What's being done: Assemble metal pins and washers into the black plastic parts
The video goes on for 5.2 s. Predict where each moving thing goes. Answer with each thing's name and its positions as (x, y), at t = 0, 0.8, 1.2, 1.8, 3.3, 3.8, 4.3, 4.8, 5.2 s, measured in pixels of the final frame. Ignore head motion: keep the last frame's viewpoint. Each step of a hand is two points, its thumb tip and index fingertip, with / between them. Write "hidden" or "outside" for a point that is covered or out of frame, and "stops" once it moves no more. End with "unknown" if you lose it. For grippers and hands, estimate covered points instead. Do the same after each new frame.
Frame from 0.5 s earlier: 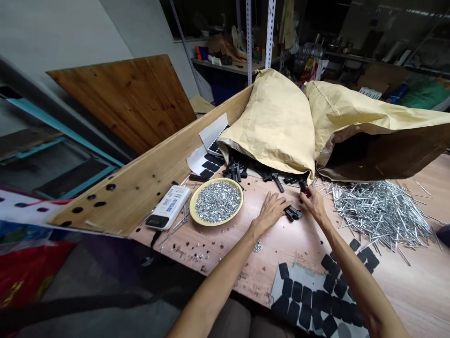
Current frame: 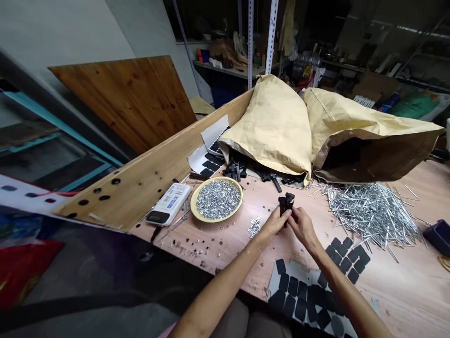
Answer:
bunch of black plastic parts: (286, 204) (265, 194) (268, 196) (288, 223) (301, 235) (298, 230) (308, 230) (300, 227) (300, 225)
left hand: (291, 210)/(290, 208) (277, 197)/(275, 197) (279, 201)/(276, 198) (297, 226)/(294, 224) (314, 249)/(308, 235) (311, 246)/(306, 235) (316, 246)/(313, 240) (316, 243)/(311, 236) (308, 239)/(303, 234)
right hand: (286, 216)/(284, 215) (284, 194)/(278, 192) (283, 177)/(277, 175) (318, 199)/(310, 198) (326, 236)/(315, 219) (341, 227)/(335, 228) (333, 236)/(322, 234) (344, 221)/(339, 222) (339, 206)/(332, 203)

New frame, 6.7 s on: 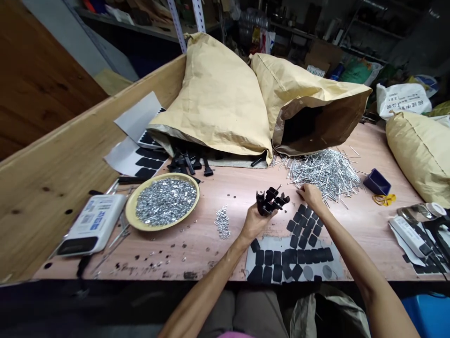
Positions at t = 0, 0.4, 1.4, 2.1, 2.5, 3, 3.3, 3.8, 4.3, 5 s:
bunch of black plastic parts: (271, 201) (273, 202) (268, 200) (281, 207) (280, 207) (284, 208) (273, 197) (280, 196) (285, 193) (296, 197)
left hand: (281, 213)/(275, 212) (281, 213)/(277, 206) (277, 208)/(273, 208) (281, 217)/(284, 207) (269, 214)/(276, 211) (278, 215)/(282, 213) (284, 211)/(281, 207) (286, 204)/(276, 192) (284, 200)/(282, 188) (289, 206)/(292, 190)
right hand: (299, 188)/(301, 194) (299, 186)/(303, 170) (303, 190)/(302, 193) (295, 190)/(299, 180) (289, 205)/(286, 207) (278, 199)/(271, 191) (292, 194)/(289, 173) (294, 194)/(293, 180) (300, 193)/(299, 182) (312, 198)/(311, 191)

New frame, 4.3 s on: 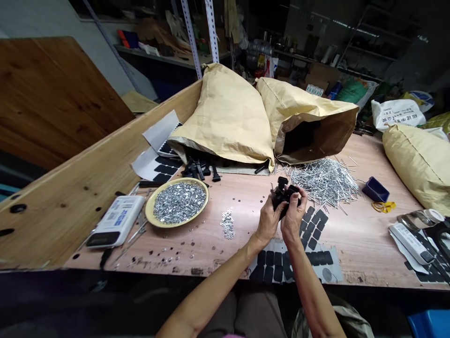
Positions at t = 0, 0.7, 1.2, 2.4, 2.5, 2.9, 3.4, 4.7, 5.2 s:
bunch of black plastic parts: (285, 195) (295, 199) (292, 203) (276, 198) (274, 199) (262, 198) (266, 197) stops
black plastic part with pin: hidden hidden hidden hidden hidden (261, 213) hidden (224, 235) (228, 240)
left hand: (284, 201)/(282, 191) (288, 206)/(291, 192) (288, 211)/(286, 191) (280, 204)/(281, 202) unknown
right hand: (298, 193)/(297, 185) (307, 197)/(308, 193) (310, 198)/(302, 190) (277, 188)/(283, 186) (275, 188)/(279, 187) (266, 218)/(263, 215) (267, 258)/(266, 260) (229, 227)/(238, 220) (238, 236)/(230, 235)

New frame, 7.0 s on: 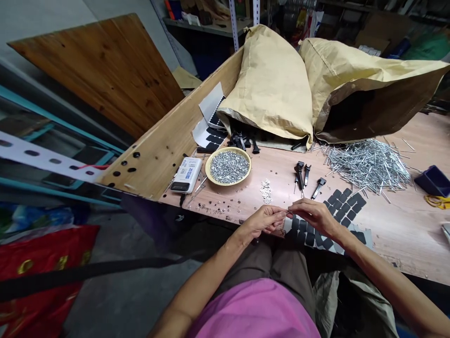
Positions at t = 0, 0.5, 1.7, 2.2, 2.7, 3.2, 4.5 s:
black plastic part with pin: (284, 212) (289, 208) (385, 223) (389, 220) (387, 223) (382, 226) hidden
black plastic part with pin: hidden hidden (298, 173) (294, 175) (314, 194) (310, 205) (257, 199)
left hand: (290, 213)/(293, 220) (288, 212)/(295, 209) (300, 191)/(304, 194) (305, 189)/(307, 192) (318, 196)/(316, 198) (317, 208)/(310, 210) (262, 198)/(262, 195)
right hand: (295, 213)/(286, 212) (295, 207)/(292, 209) (356, 202)/(352, 206) (352, 211)/(346, 214) (350, 211)/(344, 216) (352, 209)/(345, 215) (284, 202)/(281, 203)

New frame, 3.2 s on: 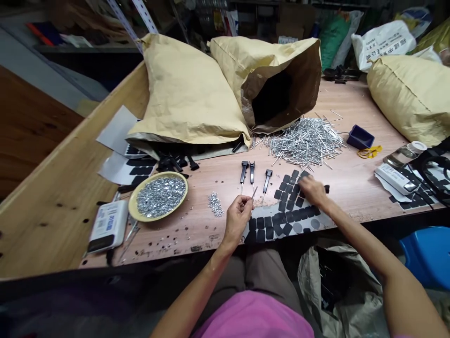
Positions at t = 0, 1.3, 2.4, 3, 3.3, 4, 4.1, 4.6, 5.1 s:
black plastic part with pin: (250, 198) (195, 215) (220, 213) hidden hidden hidden hidden (254, 231) (257, 229)
left hand: (254, 199)/(251, 203) (194, 213)/(201, 208) (220, 213)/(227, 206) (248, 233)/(253, 218) unknown
right hand: (299, 184)/(298, 192) (232, 205)/(231, 207) (222, 205)/(228, 200) (253, 219)/(251, 213) (264, 246)/(261, 240) (258, 251)/(257, 250) (261, 245)/(256, 243) (261, 230)/(256, 226) (260, 228)/(257, 226)

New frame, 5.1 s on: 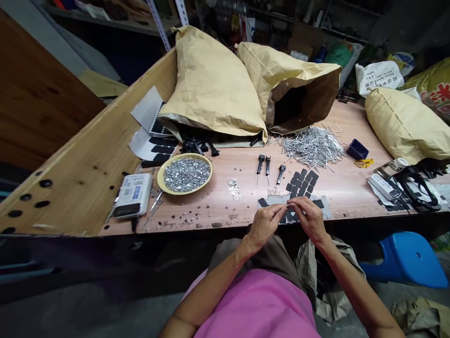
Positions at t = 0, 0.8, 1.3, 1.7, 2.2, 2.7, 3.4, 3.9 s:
black plastic part with pin: (286, 207) (287, 210) (287, 204) (286, 201) (284, 201) (283, 199) (251, 185) (259, 202)
left hand: (288, 208)/(292, 208) (286, 214)/(288, 212) (286, 208)/(291, 205) (291, 202)/(295, 201) (290, 201)/(294, 201) (288, 199)/(291, 198) (256, 183)/(255, 182) (266, 199)/(267, 200)
right hand: (291, 205)/(284, 205) (291, 210)/(290, 215) (299, 197)/(290, 205) (292, 197)/(283, 196) (293, 195)/(282, 197) (288, 197)/(284, 196) (276, 209)/(272, 208) (273, 204)/(271, 209)

